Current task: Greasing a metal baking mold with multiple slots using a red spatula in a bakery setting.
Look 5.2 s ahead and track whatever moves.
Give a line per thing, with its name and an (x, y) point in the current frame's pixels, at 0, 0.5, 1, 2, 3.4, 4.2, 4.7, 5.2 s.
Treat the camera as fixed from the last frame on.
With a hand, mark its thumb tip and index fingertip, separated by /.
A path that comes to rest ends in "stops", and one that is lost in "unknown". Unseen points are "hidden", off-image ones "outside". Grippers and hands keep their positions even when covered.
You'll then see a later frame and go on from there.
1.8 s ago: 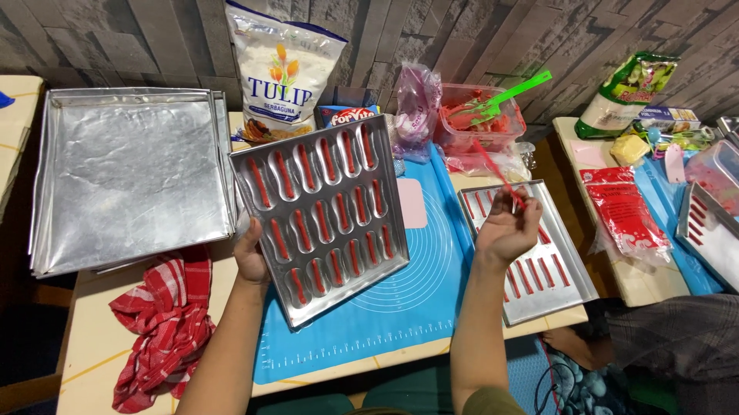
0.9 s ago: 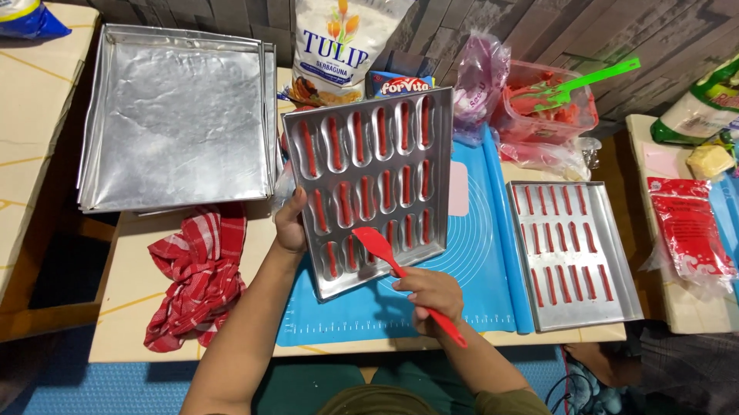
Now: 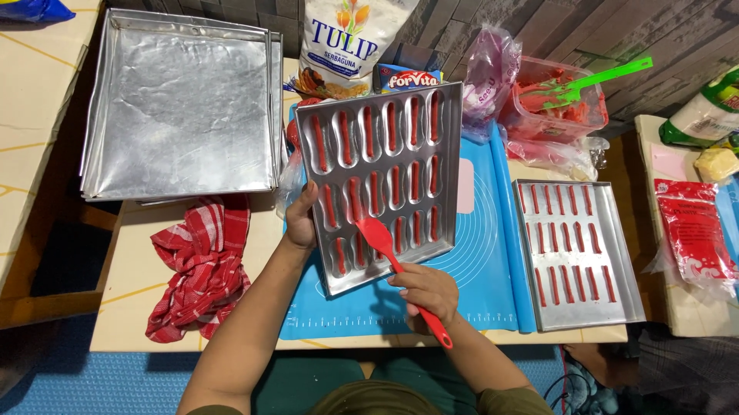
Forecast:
red silicone spatula: (404, 279) (403, 280) (402, 278) (392, 293) (384, 296) (388, 292) (411, 291) (593, 170)
left hand: (309, 181)/(338, 168) (309, 181)/(334, 166) (308, 180)/(332, 164) (314, 184)/(340, 167) (322, 190)/(341, 179) (322, 189)/(342, 172) (323, 191)/(343, 172) (313, 185)/(343, 170)
right hand: (406, 313)/(402, 294) (404, 314)/(401, 294) (404, 311)/(400, 292) (394, 336)/(390, 312) (387, 332)/(385, 316) (390, 336)/(387, 312) (420, 335)/(414, 313) (613, 186)/(605, 176)

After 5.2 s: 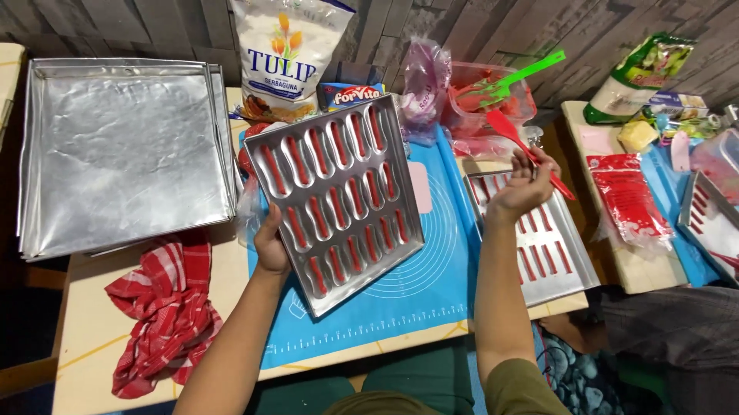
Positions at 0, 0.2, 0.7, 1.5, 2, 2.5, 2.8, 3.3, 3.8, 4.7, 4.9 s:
red silicone spatula: (530, 154) (509, 140) (521, 165) (525, 155) (471, 203) (413, 257) (402, 258) (399, 254) (402, 254) (419, 249) (415, 246)
left hand: (274, 205)/(301, 187) (274, 205)/(300, 186) (270, 202)/(298, 185) (268, 202)/(292, 181) (250, 199)/(270, 176) (256, 201)/(265, 172) (257, 198)/(268, 170) (261, 204)/(279, 178) (258, 202)/(278, 177) (253, 200)/(269, 174) (254, 200)/(270, 173)
right hand: (549, 166)/(540, 158) (525, 149)/(519, 141) (547, 176)/(532, 168) (554, 176)/(539, 166) (511, 221)/(495, 210) (415, 285)/(405, 268) (401, 284)/(394, 267) (399, 279)/(393, 261) (404, 278)/(396, 262) (423, 265)/(416, 256) (419, 264)/(411, 252)

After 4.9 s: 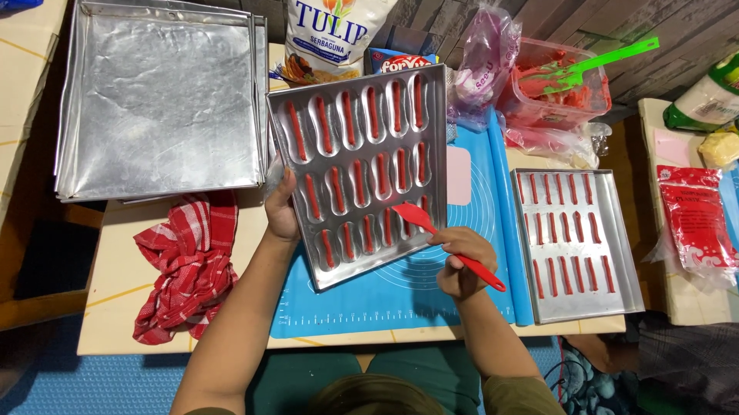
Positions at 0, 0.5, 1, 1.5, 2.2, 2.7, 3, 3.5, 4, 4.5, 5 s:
red silicone spatula: (448, 244) (440, 244) (470, 264) (437, 282) (440, 279) stops
right hand: (450, 264)/(442, 249) (440, 264)/(433, 249) (474, 293)/(469, 275) (437, 303)/(434, 291) (443, 298)/(438, 286) (445, 298)/(438, 287) (444, 293)/(437, 283) (444, 293)/(437, 283) (449, 295)/(441, 284) stops

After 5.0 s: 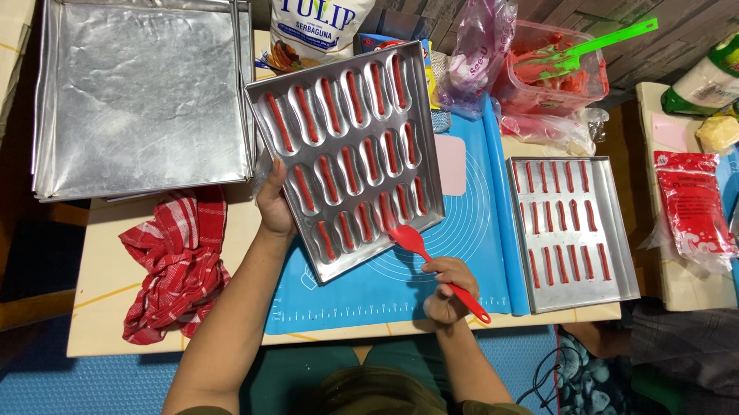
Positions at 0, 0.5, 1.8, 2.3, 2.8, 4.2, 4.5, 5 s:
red silicone spatula: (440, 271) (447, 275) (456, 259) (457, 258) (456, 258) (467, 249) stops
right hand: (445, 293)/(437, 281) (458, 298)/(447, 285) (462, 275)/(455, 269) (465, 272)/(457, 268) (464, 269)/(455, 267) (477, 258)/(466, 257) stops

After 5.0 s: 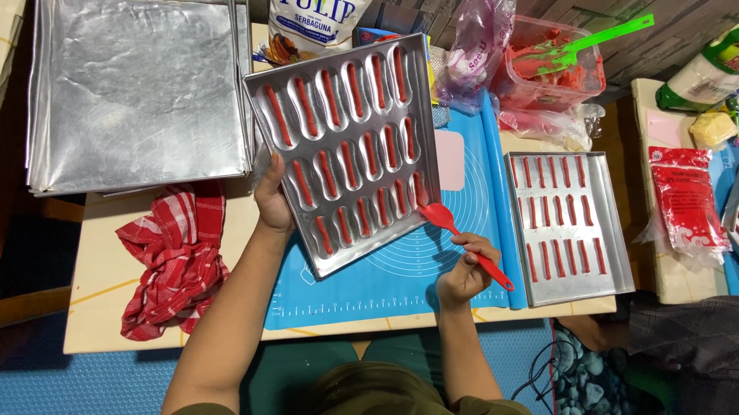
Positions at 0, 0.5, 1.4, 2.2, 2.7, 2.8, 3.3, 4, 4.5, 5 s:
metal baking mold with oval slots: (346, 159) (347, 158) (345, 157) (339, 153) (341, 160) (342, 161) (339, 158) (328, 150) stops
red silicone spatula: (465, 244) (462, 243) (478, 248) (573, 130) (554, 147) (565, 146) (570, 147) (491, 236) (468, 234) (469, 234)
left hand: (272, 155)/(289, 125) (274, 157)/(292, 128) (268, 155)/(287, 127) (264, 148)/(288, 116) (267, 149)/(286, 119) (269, 148)/(286, 117) (263, 147)/(279, 114) (253, 149)/(273, 116) (254, 154)/(273, 124) (255, 156)/(275, 125)
right hand: (476, 253)/(464, 251) (469, 252)/(460, 249) (494, 267)/(480, 258) (581, 140)/(584, 137) (567, 155)/(566, 151) (588, 157)/(573, 148) (589, 162)/(576, 144) (500, 242)/(505, 242) (474, 235)/(476, 237) (475, 235)/(478, 237)

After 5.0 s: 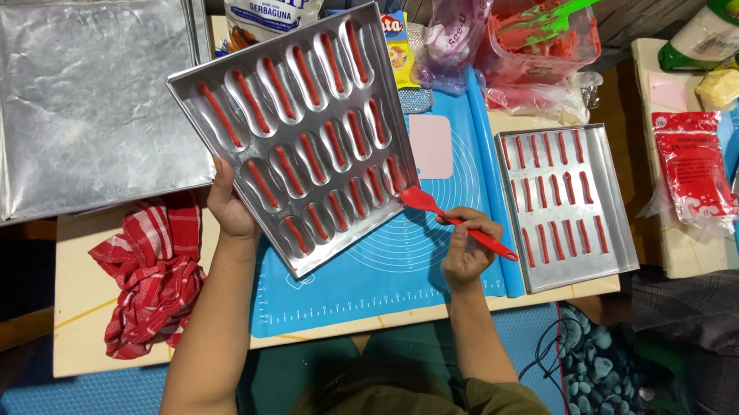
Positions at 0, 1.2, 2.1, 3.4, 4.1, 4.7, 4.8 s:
red silicone spatula: (457, 222) (436, 211) (467, 222) (574, 162) (428, 234) stops
right hand: (463, 223)/(467, 225) (433, 211)/(437, 212) (482, 227)/(477, 224) (569, 160)/(566, 156) (426, 228)/(427, 236) stops

